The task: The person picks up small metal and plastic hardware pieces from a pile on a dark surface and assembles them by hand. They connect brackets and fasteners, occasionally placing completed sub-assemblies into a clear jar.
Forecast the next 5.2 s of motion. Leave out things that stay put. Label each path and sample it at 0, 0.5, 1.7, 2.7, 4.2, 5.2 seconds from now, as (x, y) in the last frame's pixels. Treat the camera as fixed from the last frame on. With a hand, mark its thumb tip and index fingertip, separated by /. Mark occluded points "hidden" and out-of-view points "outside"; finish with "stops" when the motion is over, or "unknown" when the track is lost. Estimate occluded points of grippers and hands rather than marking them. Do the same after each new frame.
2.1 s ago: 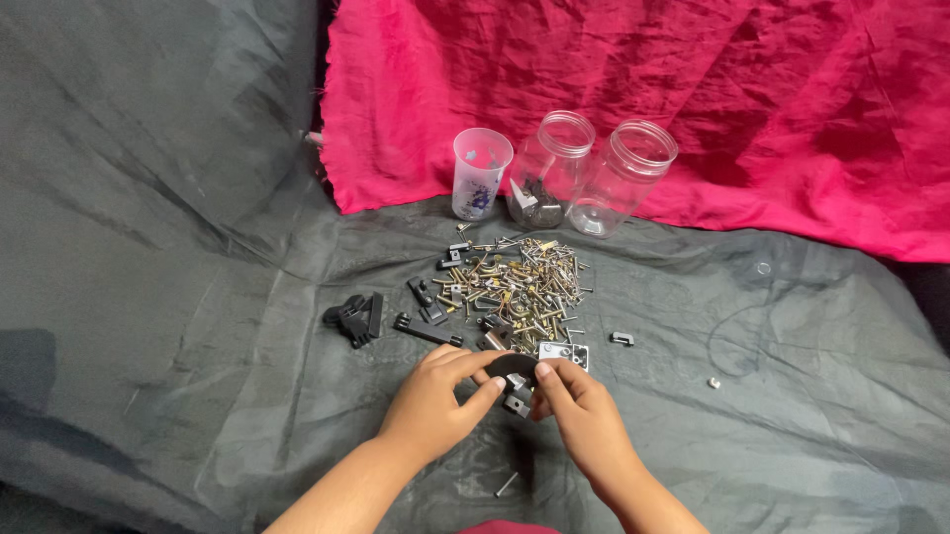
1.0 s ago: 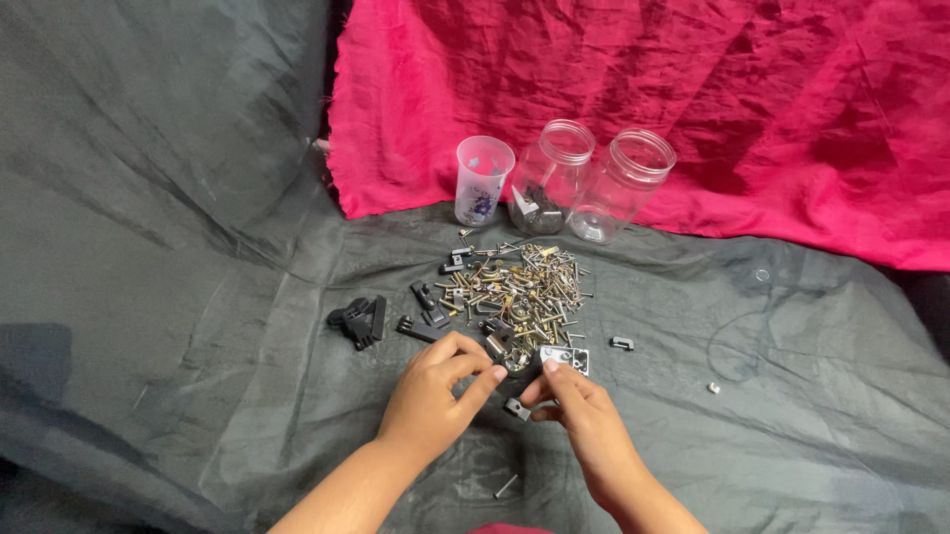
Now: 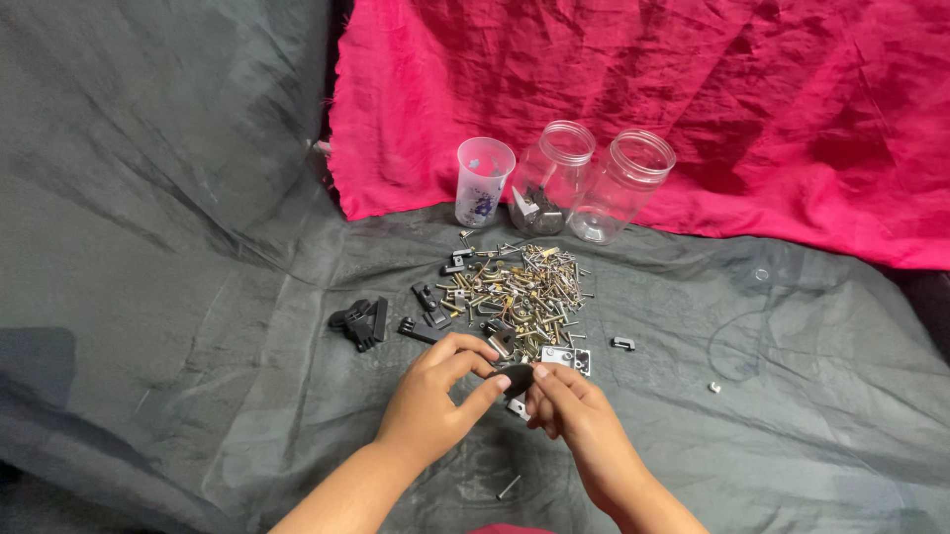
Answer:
left hand: (503, 384)/(488, 380) (507, 395)/(493, 336) (493, 376)/(476, 375) (492, 381)/(489, 357) (496, 377)/(483, 372) (505, 396)/(499, 374)
right hand: (538, 366)/(528, 394) (537, 373)/(538, 393) (540, 373)/(513, 385) (524, 375)/(519, 384) (533, 357)/(518, 383) (529, 376)/(509, 387)

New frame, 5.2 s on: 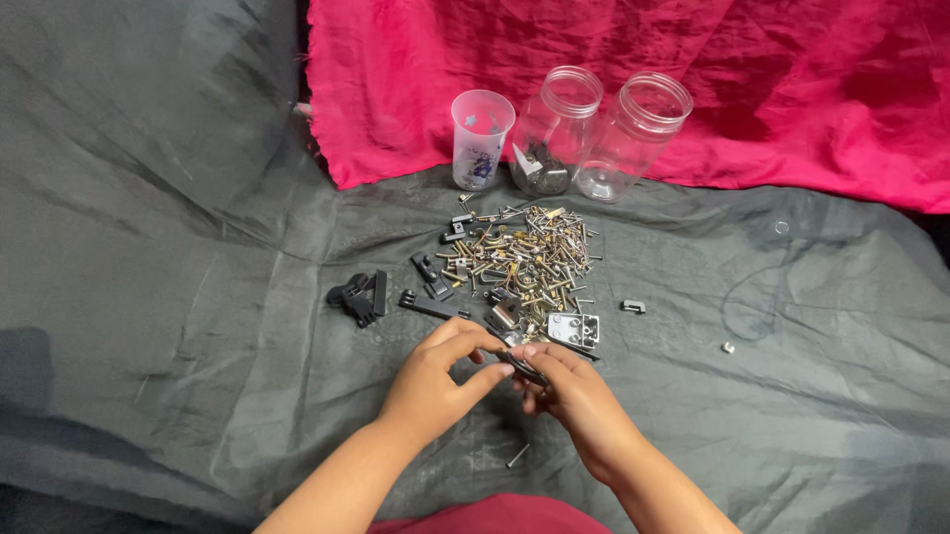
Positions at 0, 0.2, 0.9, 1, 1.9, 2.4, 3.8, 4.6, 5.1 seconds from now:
flat curved black plastic piece: (521, 366) (516, 354) (510, 354) (509, 354) (496, 387) (493, 405) (501, 369) (506, 372) (501, 355)
left hand: (507, 373)/(500, 350) (499, 363)/(489, 346) (511, 385)/(502, 321) (511, 386)/(504, 320) (501, 354)/(497, 350) (486, 422)/(500, 375) (519, 393)/(490, 368) (504, 378)/(503, 355) (494, 359)/(478, 363)
right hand: (532, 351)/(512, 362) (543, 345)/(519, 354) (541, 359)/(531, 360) (541, 359)/(532, 350) (527, 364)/(515, 362) (503, 442)/(498, 401) (528, 371)/(511, 362) (527, 370)/(519, 387) (525, 359)/(510, 363)

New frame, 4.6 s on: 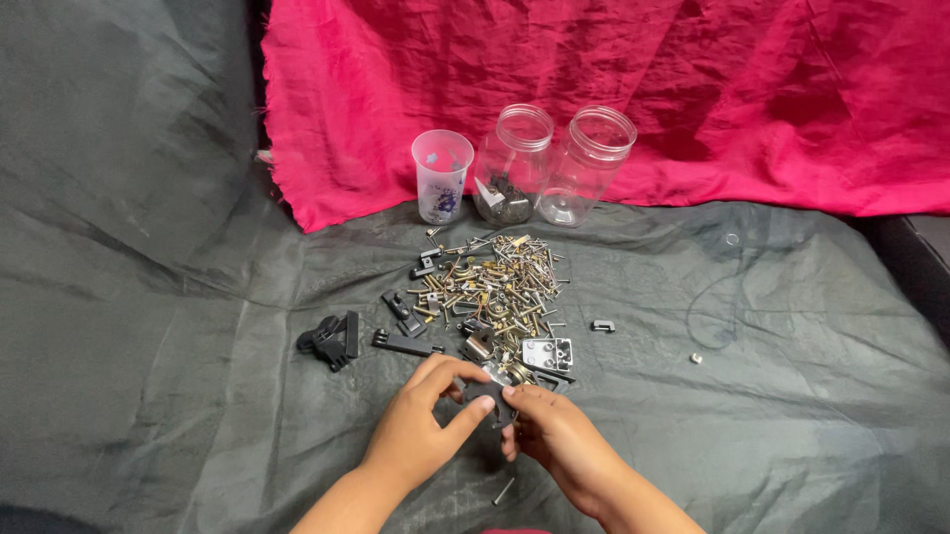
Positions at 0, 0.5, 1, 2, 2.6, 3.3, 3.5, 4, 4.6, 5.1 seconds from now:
flat curved black plastic piece: (488, 398) (483, 380) (530, 275) hidden hidden hidden hidden hidden hidden hidden
small black bracket with metal insert: (426, 263) (426, 263) (426, 263) (426, 263) (430, 258) (428, 277) (446, 295) (460, 316) (460, 342) (486, 357)
black plastic arm with pronged ends: (407, 344) (407, 344) (407, 344) (407, 344) (407, 344) (407, 344) (407, 344) (407, 344) (432, 353) (449, 359)
left hand: (487, 403)/(484, 380) (477, 385)/(461, 390) (462, 346)/(447, 316) (451, 357)/(422, 309) (451, 354)/(425, 311) (450, 358)/(423, 309) (445, 353)/(411, 306) (450, 357)/(423, 311) (455, 353)/(449, 334) (478, 349)/(468, 346)
right hand: (510, 392)/(504, 410) (507, 383)/(492, 388) (543, 286)/(545, 296) (502, 250)/(497, 246) (439, 276)/(435, 236) (454, 289)/(440, 265) (468, 294)/(456, 276) (470, 326)/(466, 311) (478, 348)/(468, 328) (477, 371)/(486, 334)

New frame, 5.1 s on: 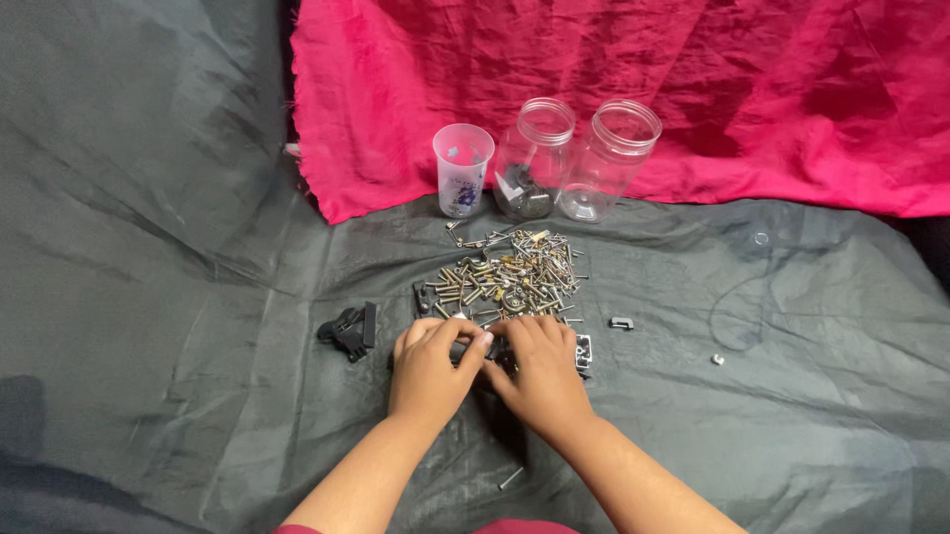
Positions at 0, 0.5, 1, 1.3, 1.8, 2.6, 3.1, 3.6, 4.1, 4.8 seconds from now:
small black bracket with metal insert: (493, 350) hidden hidden hidden hidden hidden (504, 327) (500, 318) (505, 325) (528, 324)
black plastic arm with pronged ends: (457, 352) (420, 359) stops
left hand: (486, 342)/(476, 339) (499, 327)/(490, 333) (530, 318)/(509, 336) (520, 302)/(521, 323) (514, 308)/(517, 340) (495, 325)/(502, 374) (493, 312)/(497, 353) (485, 304)/(490, 327) (485, 293)/(512, 283) (536, 310)/(561, 312)
right hand: (485, 363)/(494, 327) (511, 360)/(518, 330) (539, 327)/(542, 340) (544, 322)/(544, 333) (536, 321)/(541, 333) (511, 320)/(504, 346) (511, 297)/(524, 345) (511, 302)/(513, 338) (520, 321)/(512, 358) (543, 325)/(519, 359)

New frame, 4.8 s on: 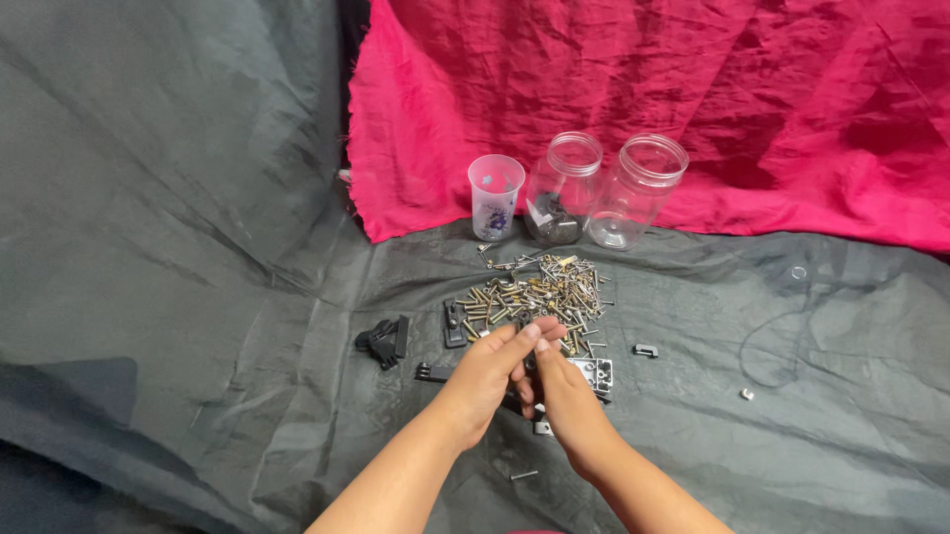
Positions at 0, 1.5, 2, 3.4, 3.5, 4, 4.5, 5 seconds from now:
small black bracket with metal insert: (527, 341) (514, 338) (512, 347) (519, 345) (520, 347) (513, 355) (518, 357) (555, 233)
left hand: (532, 327)/(561, 332) (520, 325)/(528, 341) (508, 330)/(523, 334) (534, 354)/(512, 322) (532, 353)/(515, 325) (519, 359)/(508, 341) (506, 367)/(493, 352) (495, 388)/(477, 345)
right hand: (544, 345)/(519, 376) (521, 355)/(513, 366) (511, 373)/(505, 367) (532, 360)/(521, 349) (530, 360)/(519, 354) (524, 377)/(525, 337) (521, 386)/(527, 354) (577, 237)/(575, 235)

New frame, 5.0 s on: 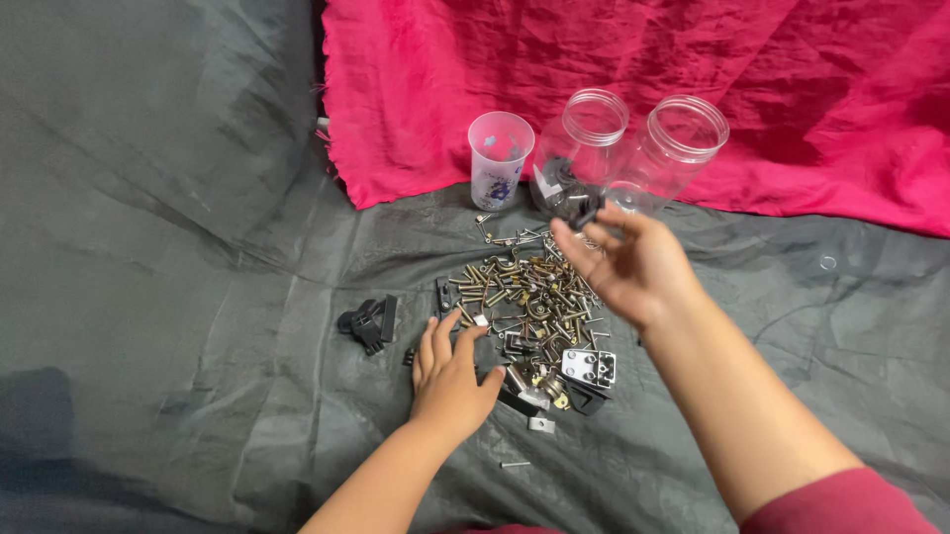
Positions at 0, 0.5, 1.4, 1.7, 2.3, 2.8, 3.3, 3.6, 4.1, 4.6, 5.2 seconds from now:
small black bracket with metal insert: (580, 212) (534, 317) stops
long black rectangular latch: (445, 298) (445, 298) (445, 298) (445, 298) (464, 298) (555, 365) (556, 398) (556, 392) (553, 387) (536, 364) (541, 371)
left hand: (499, 372)/(480, 325) (505, 378)/(483, 324) (489, 377)/(474, 328) (494, 380)/(475, 335) (488, 375)/(461, 346) (530, 374)/(540, 322) (528, 402)/(547, 374) (526, 398)/(536, 373) (529, 390)/(544, 357) (535, 391)/(523, 363) (536, 384)/(535, 356)
right hand: (602, 213)/(598, 210) (621, 139)/(602, 141) (516, 366)/(519, 324) (494, 324)/(492, 301) (476, 314)/(483, 297) (583, 351)/(575, 341) (574, 363)/(559, 376) (589, 357)/(564, 373) (607, 343)/(561, 371) (574, 358)/(563, 360) (565, 403)/(557, 359)

